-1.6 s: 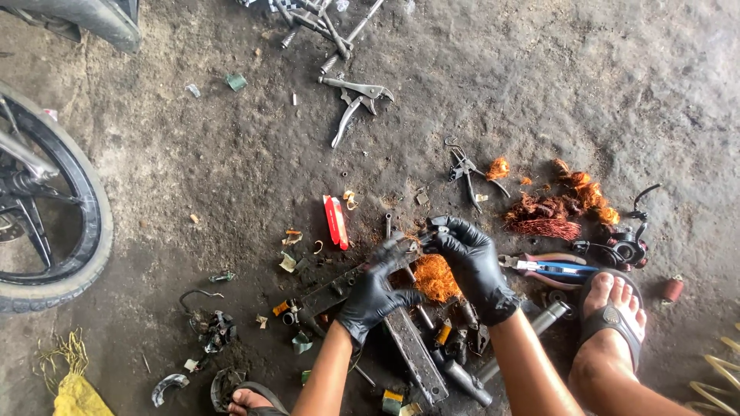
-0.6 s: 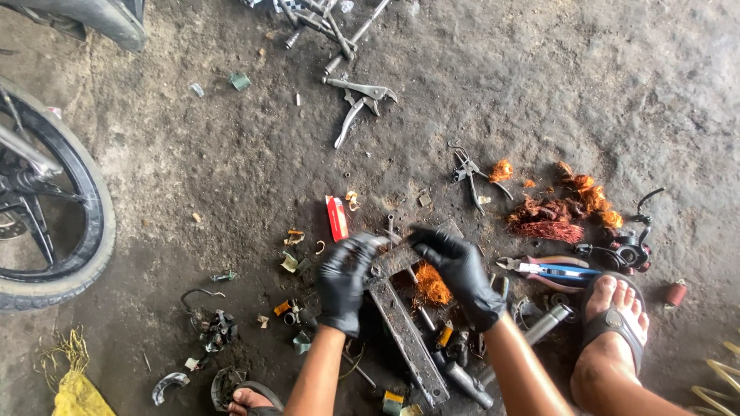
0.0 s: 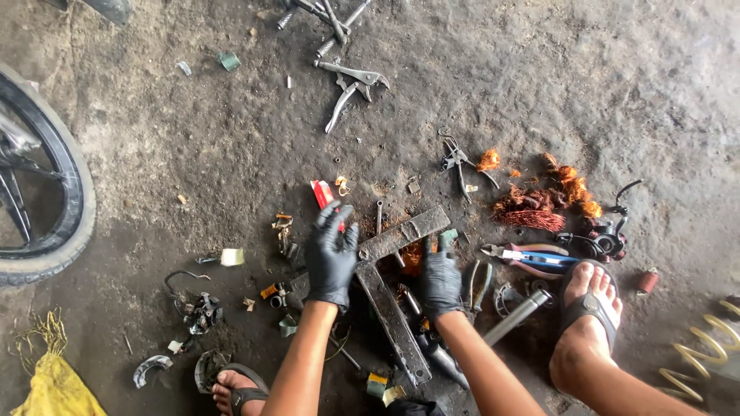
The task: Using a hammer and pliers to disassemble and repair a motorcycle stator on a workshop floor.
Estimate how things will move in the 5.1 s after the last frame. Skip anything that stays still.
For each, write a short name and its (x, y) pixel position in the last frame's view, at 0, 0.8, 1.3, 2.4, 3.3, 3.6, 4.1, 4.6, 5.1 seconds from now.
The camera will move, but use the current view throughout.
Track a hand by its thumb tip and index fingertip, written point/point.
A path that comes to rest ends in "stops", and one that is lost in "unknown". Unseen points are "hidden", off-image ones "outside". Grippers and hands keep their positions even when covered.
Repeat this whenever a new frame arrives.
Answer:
tangled bundle of bright copper wire: (415, 258) (446, 268) (447, 259) (403, 243) (409, 248) (402, 253) (445, 244) (462, 242) (457, 244)
strip of yellowish insulation paper: hidden hidden hidden (395, 242) (362, 237) (380, 237) (409, 239) (424, 246) (424, 246)
left hand: (356, 226)/(350, 209) (396, 251)/(398, 234) (427, 282)/(417, 260) (372, 264)/(365, 256) (343, 242)/(351, 221) (374, 249)/(376, 231) (382, 251)/(388, 232) (410, 274)/(419, 260) (350, 234)/(336, 202)
right hand: (403, 277)/(426, 234) (447, 255)/(436, 242) (459, 237)/(439, 220) (426, 219)/(404, 217) (420, 229)/(420, 216) (412, 244)/(407, 227) (452, 236)/(442, 225) (471, 236)/(460, 229) (471, 236)/(456, 225)

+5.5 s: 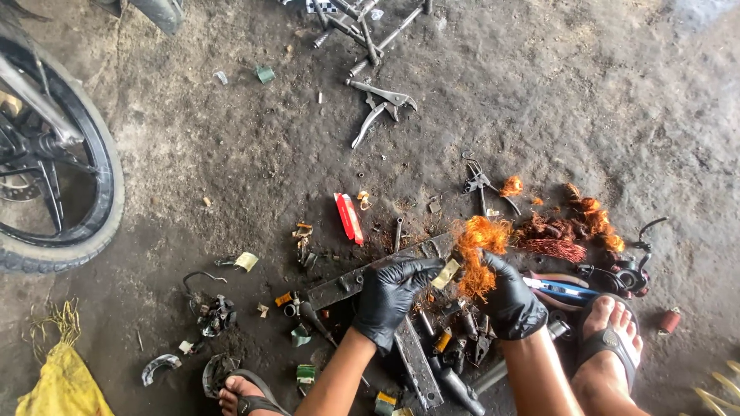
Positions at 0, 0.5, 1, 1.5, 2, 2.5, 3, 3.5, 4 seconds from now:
tangled bundle of bright copper wire: (480, 252) (490, 248) (483, 251) (459, 266) (459, 261) (439, 259) (434, 260) (439, 252) (442, 245)
strip of yellowish insulation paper: (445, 274) (458, 266) (434, 264) (316, 196) stops
left hand: (432, 279)/(437, 266) (351, 225)/(318, 189) (426, 267)/(428, 262) (443, 273)/(443, 223) (427, 260)/(432, 222) (425, 264)/(426, 236) (419, 264)/(413, 220) (425, 261)/(418, 228) (411, 260)/(402, 236)
right hand: (486, 254)/(469, 245) (498, 246)/(477, 237) (492, 249)/(470, 242) (471, 254)/(448, 243) (470, 246)/(445, 235) (481, 237)/(449, 248) (474, 228)/(482, 269) (464, 246)/(451, 239) (453, 244)/(451, 219)

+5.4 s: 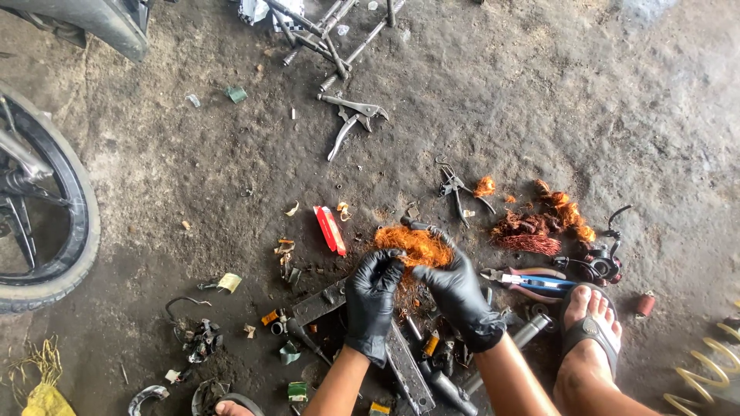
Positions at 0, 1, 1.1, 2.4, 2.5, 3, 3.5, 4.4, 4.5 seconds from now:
tangled bundle of bright copper wire: (413, 247) (421, 248) (424, 248) (413, 263) (411, 265) (422, 277) (411, 257) (413, 258) (408, 265)
left hand: (400, 264)/(399, 257) (407, 262)/(398, 265) (409, 269)/(405, 265) (374, 263)/(374, 255) (376, 263)/(374, 256) (302, 232)/(324, 226) (422, 281)/(407, 245) (409, 279)/(382, 228) (422, 295)/(383, 225)
right hand: (420, 264)/(422, 230) (417, 255)/(426, 239) (421, 252)/(428, 239) (409, 262)/(409, 242) (401, 268)/(400, 242) (415, 264)/(413, 262) (456, 241)/(426, 260) (434, 262)/(422, 241) (422, 256)/(412, 234)

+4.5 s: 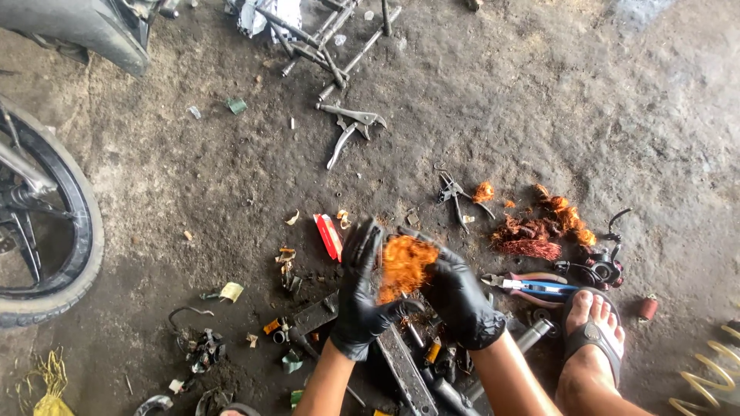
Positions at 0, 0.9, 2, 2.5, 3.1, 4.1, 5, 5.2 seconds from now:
tangled bundle of bright copper wire: (404, 266) hidden hidden hidden (377, 294) hidden hidden (430, 279)
left hand: (416, 294)/(379, 226) (417, 261)/(420, 255) (373, 269)/(375, 243) (418, 280)/(411, 262) (341, 259)/(363, 285) (368, 271)/(387, 258) (388, 265)/(396, 290) (442, 270)/(450, 260)
right hand: (418, 257)/(408, 236) (429, 242)/(393, 244) (450, 250)/(449, 282) (432, 254)/(398, 275) (416, 260)/(389, 264) (442, 257)/(434, 276) (420, 265)/(390, 272) (450, 259)/(432, 265)

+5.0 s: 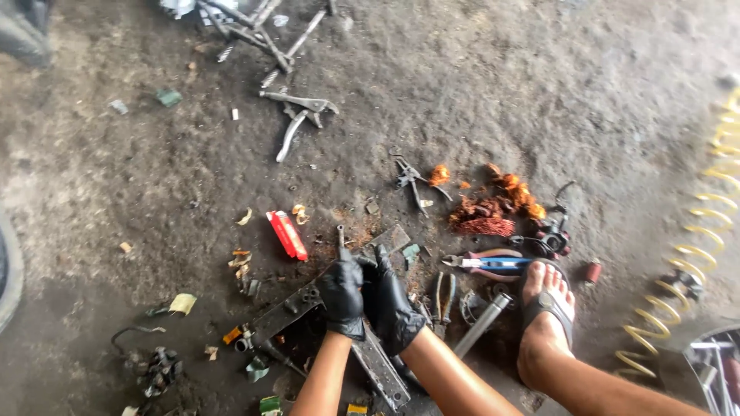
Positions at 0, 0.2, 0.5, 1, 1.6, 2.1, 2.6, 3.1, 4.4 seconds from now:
tangled bundle of bright copper wire: hidden (386, 265) (492, 222) (494, 196) stops
small orange copper coil: (399, 340) (399, 340) (399, 340) (399, 340) (399, 340) (399, 340) (396, 330) (398, 319) (333, 270)
left hand: (344, 255)/(354, 278) (392, 258)/(401, 246) (340, 253)/(363, 244) (360, 268)/(354, 247) (364, 300)/(373, 274) (387, 341)/(378, 341) (385, 339)/(381, 325) (401, 332)/(394, 300) (343, 276)/(328, 258)
right hand: (377, 250)/(348, 260) (408, 239)/(391, 247) (533, 210)/(499, 201) (590, 218)/(570, 206) (372, 254)/(346, 242) (499, 365)/(504, 351) (431, 348)/(425, 339) (413, 318)/(406, 305) (446, 283)/(438, 273)

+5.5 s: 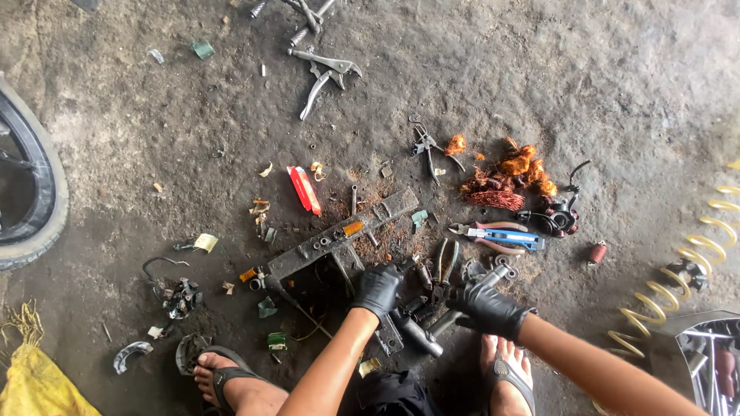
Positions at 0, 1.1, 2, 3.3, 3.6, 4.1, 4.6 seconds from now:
steel hammer with tubular handle: (447, 319) (452, 284) (444, 268) (416, 248) (409, 240) (377, 228) (372, 230)
left hand: (388, 277)/(392, 277) (370, 236)/(369, 222) (342, 219)/(337, 203) (352, 228)/(351, 217) (353, 229)/(351, 217) (351, 232)/(352, 223) (348, 231)/(351, 225)
right hand: (458, 320)/(449, 306) (460, 311)/(456, 295) (449, 301)/(451, 299) (437, 281)/(433, 267) (424, 273)/(426, 252) (402, 261)/(403, 256) (398, 262)/(399, 243)

